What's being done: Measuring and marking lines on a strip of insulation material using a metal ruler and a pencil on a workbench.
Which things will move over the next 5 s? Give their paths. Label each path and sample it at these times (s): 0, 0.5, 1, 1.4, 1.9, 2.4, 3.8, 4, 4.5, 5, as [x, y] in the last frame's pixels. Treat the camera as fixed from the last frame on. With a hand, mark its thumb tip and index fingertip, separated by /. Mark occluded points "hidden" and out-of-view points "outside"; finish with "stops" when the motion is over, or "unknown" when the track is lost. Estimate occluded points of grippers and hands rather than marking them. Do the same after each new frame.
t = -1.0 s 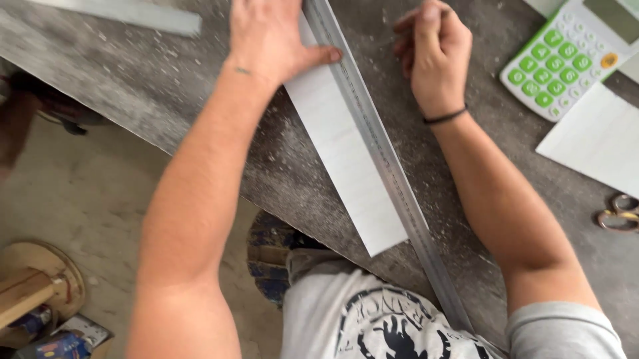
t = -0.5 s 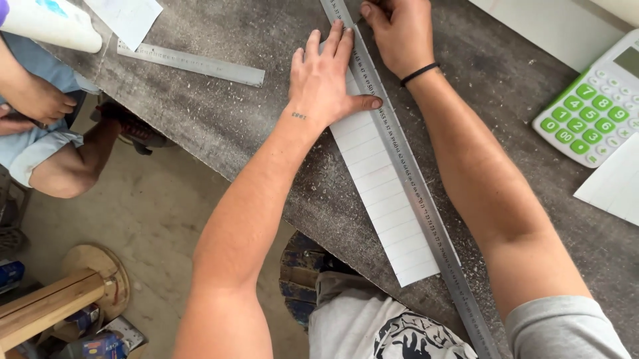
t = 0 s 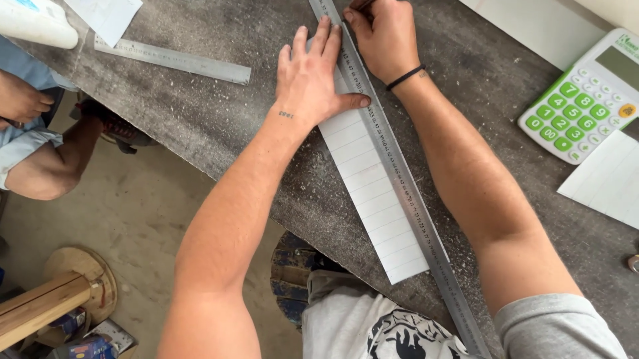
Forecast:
white lined insulation strip: [356, 160] [356, 160] [356, 160] [356, 160] [356, 160] [356, 160] [356, 160] [356, 160] [366, 179] [438, 226]
long metal ruler: [392, 162] [392, 162] [392, 162] [392, 162] [392, 162] [392, 162] [392, 162] [392, 162] [468, 127] [513, 133]
thin dark pencil: [361, 6] [409, 64] [423, 86] [422, 88] [458, 165] [463, 190] [496, 277] [472, 255] [499, 172] [483, 142]
left hand: [370, 100]/[335, 25] [372, 97]/[337, 25] [374, 96]/[344, 37] [401, 164]/[367, 102] [403, 161]/[367, 99] [416, 177]/[390, 133] [426, 236]/[404, 187] [423, 236]/[402, 187] [419, 275]/[418, 228] [341, 218]/[353, 208]
right hand: [351, 10]/[350, 11] [379, 71]/[390, 74] [391, 98]/[403, 99] [390, 97]/[401, 100] [420, 163]/[429, 167] [432, 188]/[436, 191] [468, 264]/[478, 263] [471, 263]/[456, 257] [513, 186]/[494, 177] [474, 236]/[478, 210]

